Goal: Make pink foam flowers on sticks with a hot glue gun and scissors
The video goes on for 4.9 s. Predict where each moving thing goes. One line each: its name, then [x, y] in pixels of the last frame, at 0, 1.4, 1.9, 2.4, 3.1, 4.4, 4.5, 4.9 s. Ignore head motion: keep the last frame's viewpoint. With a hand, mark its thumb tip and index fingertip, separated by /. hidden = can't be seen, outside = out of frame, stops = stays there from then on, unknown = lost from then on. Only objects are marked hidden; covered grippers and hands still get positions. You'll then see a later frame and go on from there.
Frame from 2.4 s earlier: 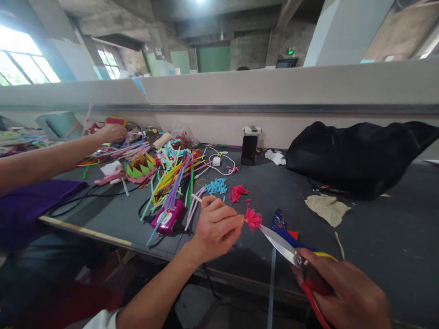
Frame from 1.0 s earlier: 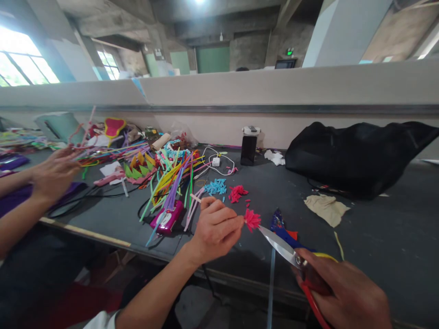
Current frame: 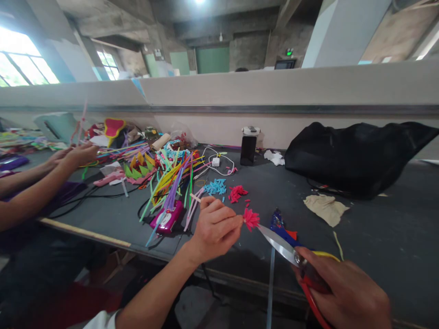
pink foam flower on a wooden stick: [250, 219] [250, 219] [250, 219] [251, 219] [250, 220] [249, 217] [250, 218] [246, 206]
scissors with red and yellow handles: [298, 260] [297, 259] [297, 259] [296, 259] [295, 258] [299, 278] [308, 277] [313, 249]
left hand: [239, 221]/[244, 224] [239, 221]/[244, 225] [240, 224]/[244, 225] [240, 223]/[245, 226] [241, 224]/[245, 227] [239, 219]/[244, 222] [239, 218]/[244, 220] [242, 211]/[241, 211]
right hand: [308, 266]/[300, 251] [310, 268]/[301, 253] [304, 271]/[299, 253] [308, 272]/[299, 254] [305, 271]/[298, 255] [311, 276]/[297, 264] [318, 275]/[304, 260] [307, 256]/[309, 240]

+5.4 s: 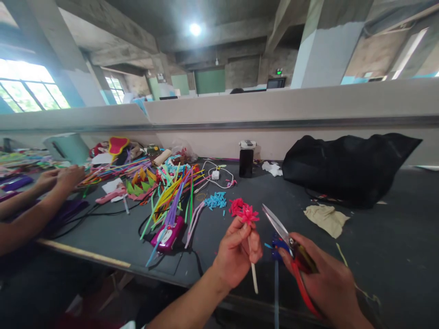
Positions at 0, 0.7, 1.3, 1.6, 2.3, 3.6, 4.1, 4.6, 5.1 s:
left hand: [250, 225]/[252, 228] [249, 227]/[251, 230] [245, 224]/[245, 230] [244, 225]/[244, 231] [245, 226]/[242, 232] [243, 224]/[240, 230] [245, 228]/[247, 235] stops
right hand: [286, 251]/[290, 237] [295, 251]/[293, 237] [303, 254]/[295, 238] [302, 255]/[295, 237] [301, 256]/[294, 238] stops

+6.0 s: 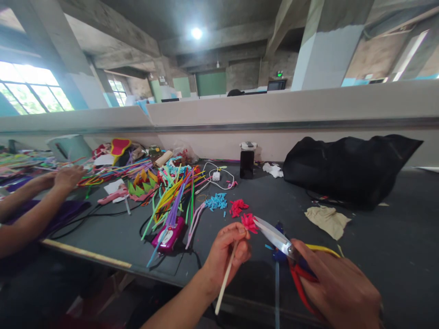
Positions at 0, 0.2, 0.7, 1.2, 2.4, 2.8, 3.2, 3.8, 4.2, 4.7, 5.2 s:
right hand: [300, 259]/[294, 242] [301, 261]/[294, 243] [301, 262]/[294, 244] [304, 262]/[296, 242] [300, 262]/[295, 247] [302, 263]/[295, 248] [305, 265]/[296, 251] stops

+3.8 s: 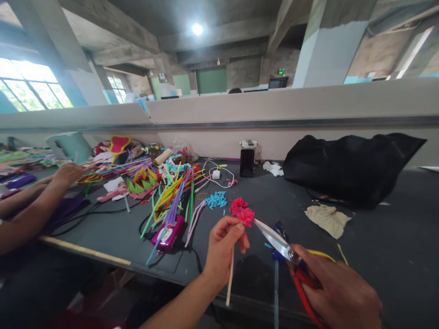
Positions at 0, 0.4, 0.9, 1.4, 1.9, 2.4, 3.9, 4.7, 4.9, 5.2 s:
pink foam flower on a wooden stick: [246, 218] [246, 218] [246, 218] [246, 218] [246, 218] [246, 218] [249, 220] [251, 225] stops
left hand: [244, 224]/[242, 228] [244, 224]/[243, 228] [244, 224]/[242, 228] [244, 224]/[243, 229] [245, 224]/[243, 229] [245, 225]/[242, 228] [247, 226]/[249, 234] [248, 233]/[251, 240] [248, 233]/[251, 241] [250, 236]/[253, 243]

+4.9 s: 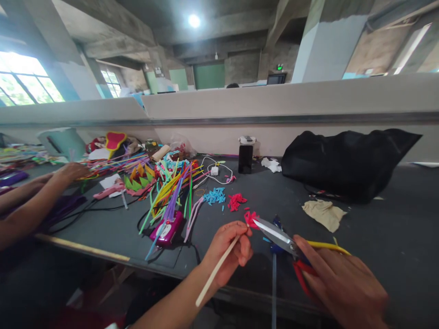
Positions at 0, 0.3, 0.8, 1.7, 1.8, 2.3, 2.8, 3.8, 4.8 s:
pink foam flower on a wooden stick: [250, 220] [251, 222] [252, 224] [251, 223] [251, 221] [244, 213] [242, 214] [242, 218] [245, 217]
scissors with red and yellow handles: [294, 249] [295, 249] [296, 249] [300, 249] [300, 249] [295, 259] [293, 253] [289, 253] [292, 252]
left hand: [247, 228]/[250, 235] [249, 230]/[252, 237] [250, 231]/[252, 239] [247, 229]/[250, 236] [246, 228]/[249, 234] [243, 220]/[240, 222] [239, 220]/[239, 228] [239, 222]/[236, 220] [239, 221]/[239, 221]
right hand: [303, 261]/[297, 237] [305, 260]/[299, 237] [305, 262]/[300, 238] [312, 259]/[304, 241] [312, 259]/[303, 242] [296, 268]/[295, 253] [291, 262]/[292, 248] [294, 263]/[290, 247] [299, 263]/[295, 247]

